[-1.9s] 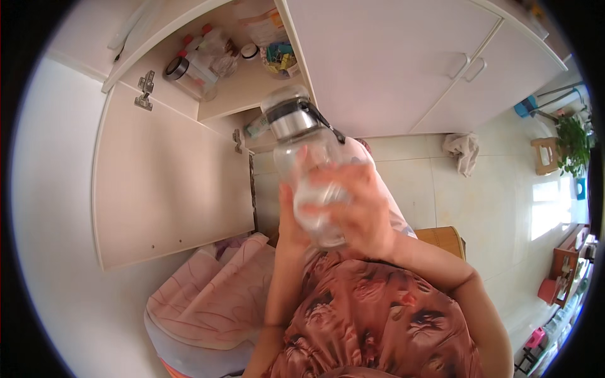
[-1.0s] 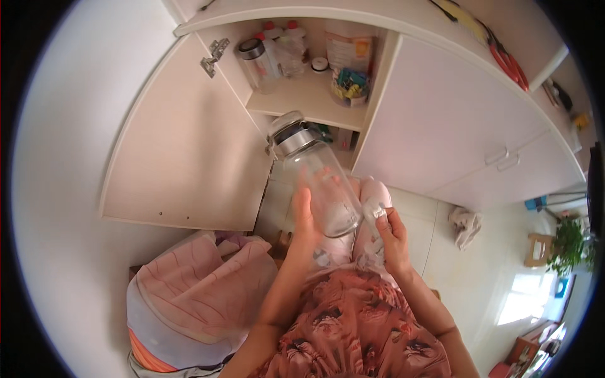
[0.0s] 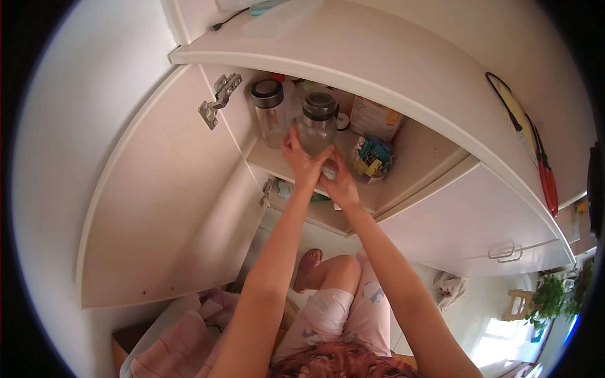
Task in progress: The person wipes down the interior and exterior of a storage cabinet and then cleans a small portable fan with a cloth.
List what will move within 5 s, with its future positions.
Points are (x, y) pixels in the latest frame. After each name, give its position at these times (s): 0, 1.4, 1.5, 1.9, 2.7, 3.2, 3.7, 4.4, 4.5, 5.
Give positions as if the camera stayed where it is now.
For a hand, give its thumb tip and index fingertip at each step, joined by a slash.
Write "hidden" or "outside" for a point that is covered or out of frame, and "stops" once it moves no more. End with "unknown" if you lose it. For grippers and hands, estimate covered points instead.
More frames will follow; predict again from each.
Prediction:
white cleaning cloth: (329, 171) (487, 128) (482, 124) (466, 169) (354, 199) (342, 189) (364, 168) (365, 173) (361, 191) (281, 175)
left hand: (331, 147)/(293, 126) (283, 239)/(283, 225) (169, 244)/(147, 231) (93, 268)/(70, 266) (359, 209)/(371, 192) (344, 198)/(347, 179) (376, 180)/(381, 165) (373, 188)/(377, 177) (368, 203)/(376, 189) (293, 179)/(295, 163)
right hand: (318, 172)/(336, 142) (458, 149)/(464, 112) (466, 144)/(464, 109) (462, 189)/(452, 169) (363, 231)/(365, 216) (371, 235)/(372, 222) (372, 242)/(372, 229) (370, 240)/(368, 228) (376, 230)/(373, 220) (348, 213)/(347, 189)

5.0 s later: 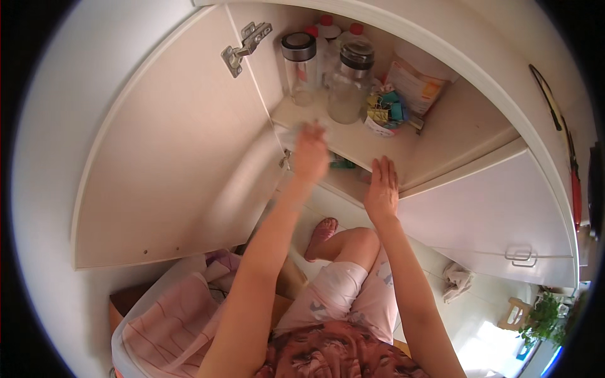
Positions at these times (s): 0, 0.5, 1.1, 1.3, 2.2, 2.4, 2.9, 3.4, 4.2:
white cleaning cloth: (307, 135) (285, 115) (323, 127) (356, 154) (396, 186) (475, 171) (478, 153) (390, 196) (392, 313)
left hand: (320, 141)/(324, 124) (296, 120)/(291, 106) (329, 137)/(332, 120) (365, 162)/(372, 146) (392, 187)/(404, 177) (472, 166)/(483, 151) (482, 154)/(491, 142) (398, 200)/(400, 191) (388, 324)/(390, 302)
right hand: (374, 184)/(376, 158) (381, 187)/(379, 160) (382, 189)/(377, 161) (380, 191)/(380, 161) (405, 233)/(405, 221) (416, 232)/(416, 220) (421, 233)/(421, 221) (415, 222)/(412, 216) (394, 315)/(402, 294)

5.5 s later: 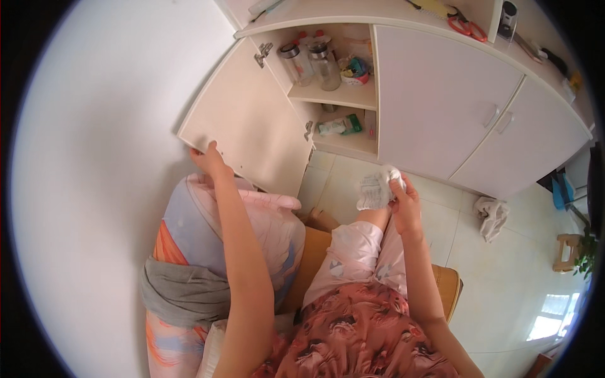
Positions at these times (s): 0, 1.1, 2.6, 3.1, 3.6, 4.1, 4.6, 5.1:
white cleaning cloth: (380, 188) (455, 189) (511, 141) (523, 140) (419, 84) (385, 51) (379, 52) (382, 57)
pale cabinet door with metal handle: (251, 121) (322, 81) (314, 83) stops
pale cabinet door with metal handle: (440, 102) (440, 102) (434, 95) (425, 116) (408, 140) (387, 127) stops
left hand: (214, 137)/(198, 137) (396, 69)/(363, 40) (491, 135)/(486, 115) (468, 193)/(460, 178) (432, 215)/(413, 183) (405, 197)/(380, 165) stops
right hand: (393, 177)/(390, 169) (467, 185)/(467, 175) (512, 147)/(514, 135) (523, 151)/(527, 135) (422, 89)/(417, 78) (391, 52)/(384, 46) (380, 42)/(377, 39) (391, 49)/(377, 43)

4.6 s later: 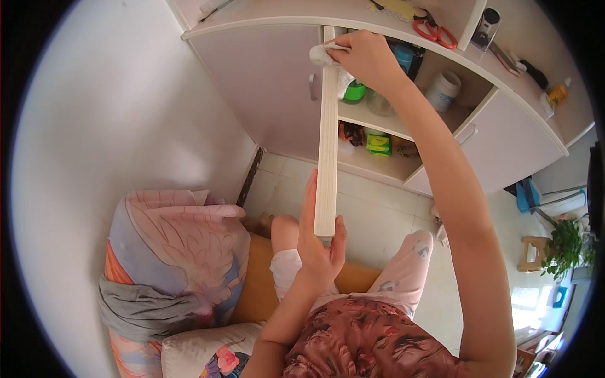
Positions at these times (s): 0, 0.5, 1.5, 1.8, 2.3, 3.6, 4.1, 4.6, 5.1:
white cleaning cloth: (329, 59) (331, 65) (285, 223) (316, 204) (339, 155) (332, 56) (370, 143) (447, 217) (398, 222)
pale cabinet door with metal handle: (327, 146) (329, 142) (285, 164) (300, 154) (318, 152) (304, 158) (348, 171) (397, 151) (398, 160)
left hand: (337, 218)/(312, 183) (340, 218)/(315, 183) (235, 239)/(247, 192) (214, 248)/(243, 198) (314, 183)/(307, 134) (319, 238)/(290, 218) (392, 223)/(351, 168) (422, 189)/(426, 137) (473, 155)/(480, 135)
right hand: (331, 48)/(329, 44) (342, 56)/(327, 49) (303, 231)/(306, 214) (317, 207)/(315, 200) (339, 159)/(336, 155) (334, 60)/(334, 56) (382, 149)/(368, 129) (435, 213)/(441, 213) (407, 229)/(398, 218)

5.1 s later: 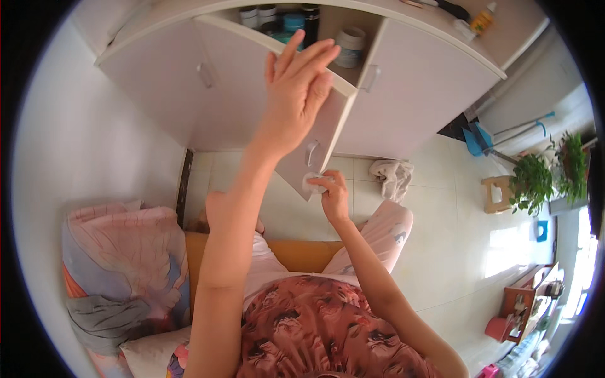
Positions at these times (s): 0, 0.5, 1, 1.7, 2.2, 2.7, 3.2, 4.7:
white cleaning cloth: (315, 183) (400, 141) (341, 109) (474, 155) (497, 105) (500, 107) (511, 127) (477, 150)
pale cabinet door with metal handle: (288, 118) (280, 73) stops
pale cabinet door with metal handle: (411, 94) (411, 94) (420, 92) (451, 125) (458, 147) (458, 159) (468, 174) (484, 163)
left hand: (334, 76)/(343, 55) (392, 138)/(387, 111) (346, 111)/(341, 102) (462, 152)/(485, 151) (494, 104)/(502, 100) (495, 101)/(505, 101) (498, 125)/(510, 120) (477, 160)/(477, 157)
right hand: (327, 189)/(312, 178) (394, 147)/(401, 130) (359, 94)/(369, 79) (402, 180)/(417, 170) (421, 202)/(433, 191) (421, 219)/(433, 206) (443, 223)/(451, 216) (543, 224)/(540, 216)

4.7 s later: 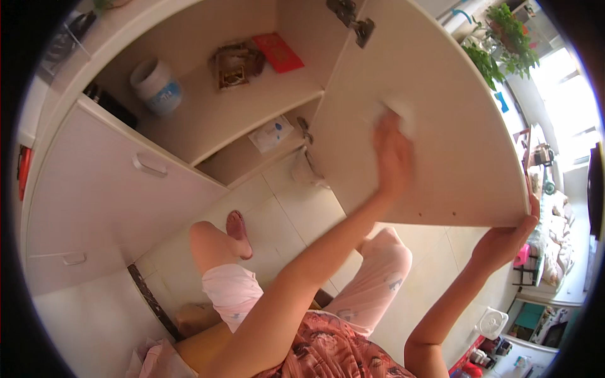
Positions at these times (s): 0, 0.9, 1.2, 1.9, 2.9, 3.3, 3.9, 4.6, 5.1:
white cleaning cloth: (397, 115) (449, 205) (370, 197) (278, 236) (241, 285) (226, 226) (347, 28) (278, 150) (280, 230)
pale cabinet door with metal handle: (416, 123) (424, 161) (423, 169) (302, 155) (256, 138) (280, 122) (283, 118) (254, 130) (269, 144)
left hand: (404, 131)/(402, 125) (450, 219)/(455, 205) (379, 203)/(370, 193) (284, 251)/(281, 235) (151, 230)/(189, 192) (202, 236)/(200, 204) (231, 224)/(208, 202) (225, 218)/(207, 200) (234, 216)/(220, 198)
right hand: (536, 217)/(528, 191) (539, 222)/(528, 192) (533, 221)/(524, 189) (345, 300)/(376, 244) (264, 290)/(269, 280) (234, 254)/(219, 233) (344, 62)/(364, 14) (284, 167)/(283, 144) (291, 233)/(277, 227)

